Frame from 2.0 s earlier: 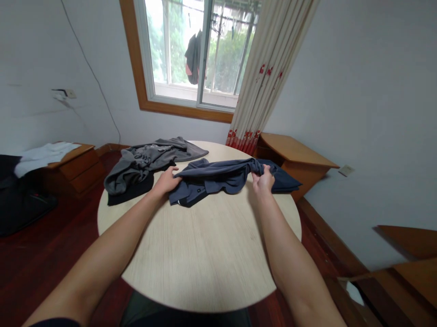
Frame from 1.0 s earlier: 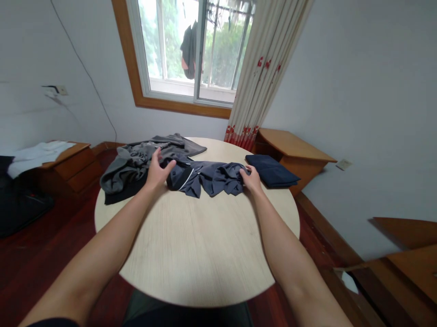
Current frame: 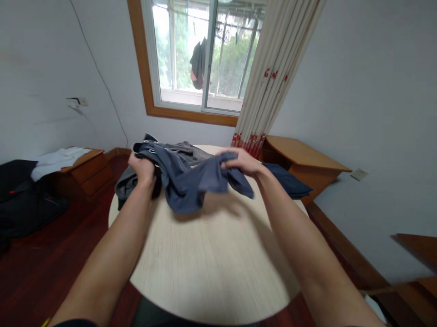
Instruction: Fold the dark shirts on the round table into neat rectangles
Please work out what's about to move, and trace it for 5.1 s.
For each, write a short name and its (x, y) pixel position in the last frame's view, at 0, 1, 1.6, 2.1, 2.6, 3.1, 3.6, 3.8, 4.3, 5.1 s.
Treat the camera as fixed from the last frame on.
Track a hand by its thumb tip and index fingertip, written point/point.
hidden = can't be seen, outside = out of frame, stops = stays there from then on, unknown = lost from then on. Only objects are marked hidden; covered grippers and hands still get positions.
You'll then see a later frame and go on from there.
gray-blue shirt with white trim: (190, 179) (166, 161) (159, 161) stops
navy collared shirt: (287, 181) (287, 181) (267, 172) (225, 193) (215, 196) (215, 197) (220, 231) (220, 232) (219, 232) (217, 188)
left hand: (152, 149)/(155, 146) (142, 159)/(141, 146) (174, 167)/(175, 163) (203, 176)/(200, 173) (188, 192)/(198, 183) (196, 194)/(196, 193) (196, 181)/(195, 177) (210, 202)/(212, 194) (215, 207)/(214, 206) (158, 156)/(160, 162)
right hand: (222, 164)/(217, 155) (273, 191)/(278, 180) (271, 173)/(270, 168) (249, 169)/(249, 167) (243, 197)/(233, 187) (236, 194)/(235, 193) (236, 183)/(236, 185) (227, 193)/(226, 192) (228, 206)/(225, 205) (282, 173)/(281, 173)

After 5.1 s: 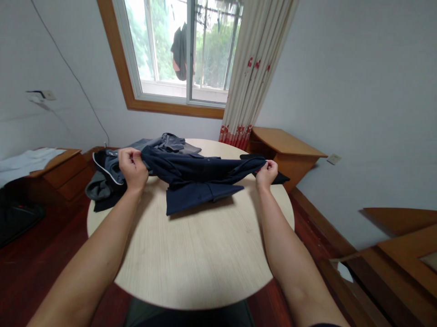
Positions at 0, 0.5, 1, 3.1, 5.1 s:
navy collared shirt: (201, 180) (203, 207) (205, 208) (205, 165) (150, 148)
left hand: (136, 149)/(139, 156) (156, 157)/(157, 159) (182, 203)/(184, 189) (139, 148)/(135, 155) (159, 160)/(150, 153)
right hand: (265, 161)/(264, 161) (246, 167)/(246, 165) (224, 195)/(222, 183) (252, 163)/(251, 164) (235, 166)/(235, 169)

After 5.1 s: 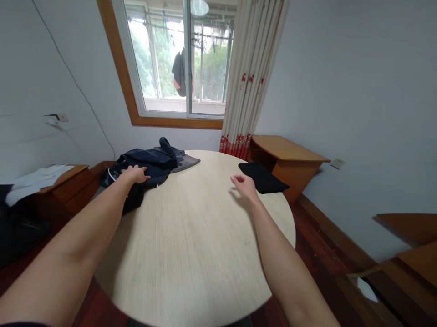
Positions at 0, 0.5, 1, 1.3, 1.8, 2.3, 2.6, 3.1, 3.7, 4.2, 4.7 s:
black polo with striped sleeve: (264, 178) (264, 178) (249, 179) (191, 193) (200, 195) (199, 195) (191, 197) (192, 191) (192, 193) (193, 193) (204, 200)
left hand: (158, 174)/(150, 167) (189, 190)/(187, 189) (192, 201)/(192, 197) (198, 204)/(195, 186) (202, 210)/(200, 189) (200, 202)/(201, 198) (183, 185)/(183, 184) (178, 182)/(177, 182) (188, 201)/(188, 199) (182, 188)/(183, 190) (156, 171)/(155, 175)
right hand: (232, 177)/(232, 180) (255, 191)/(257, 181) (247, 186)/(243, 185) (198, 194)/(192, 195) (227, 192)/(221, 185) (221, 191)/(219, 188) (220, 188)/(219, 189) (232, 173)/(233, 178) (220, 186)/(219, 183) (236, 184)/(233, 182) (250, 178)/(251, 176)

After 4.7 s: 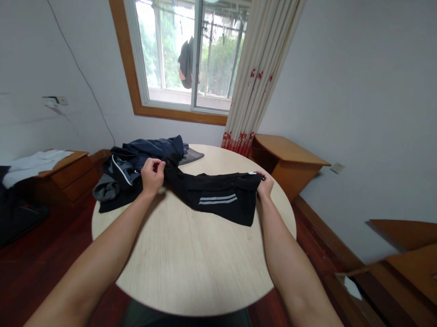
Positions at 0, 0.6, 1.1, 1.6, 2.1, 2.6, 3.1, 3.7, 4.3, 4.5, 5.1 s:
black polo with striped sleeve: (213, 193) (211, 188) (202, 195) (204, 201) (214, 205) (153, 104) (151, 127) (149, 147) stops
left hand: (163, 162)/(161, 166) (126, 149)/(126, 156) (177, 172)/(174, 166) (191, 204)/(194, 179) (200, 202)/(203, 195) (144, 97)/(136, 85) unknown
right hand: (255, 175)/(255, 173) (280, 172)/(279, 171) unknown

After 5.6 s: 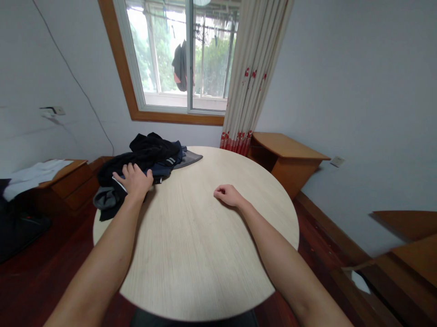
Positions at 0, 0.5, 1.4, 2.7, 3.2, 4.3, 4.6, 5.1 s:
black polo with striped sleeve: (146, 153) (189, 184) (208, 197) (206, 239) (219, 229) (216, 233) (217, 233) (215, 236)
left hand: (149, 169)/(138, 162) (222, 210)/(232, 200) (201, 198)/(201, 192) (190, 198)/(187, 182) (205, 215)/(206, 202) (190, 202)/(181, 208) (179, 186)/(171, 191) (193, 204)/(191, 191)
right hand: (215, 194)/(215, 196) (221, 178)/(213, 184) (218, 191)/(218, 191) (217, 195)/(213, 191) (230, 189)/(227, 186) (243, 173)/(241, 182) (241, 189)/(239, 187) (219, 193)/(219, 190)

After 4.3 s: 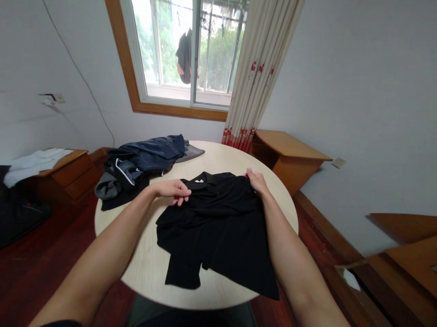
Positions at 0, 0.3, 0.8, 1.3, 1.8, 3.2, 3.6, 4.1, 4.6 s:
left hand: (192, 196)/(182, 201) (180, 179)/(172, 185) (194, 198)/(192, 185) (184, 187)/(187, 176) (176, 167)/(173, 166) (175, 166)/(177, 163) (201, 191)/(200, 184) (201, 203)/(201, 186) (197, 216)/(207, 186)
right hand: (245, 169)/(242, 178) (242, 185)/(239, 183) (220, 189)/(221, 186) (235, 182)/(241, 180) (247, 176)/(250, 174) (246, 179)/(250, 173) (239, 177)/(240, 176) (239, 175)/(237, 177) (232, 177)/(231, 173)

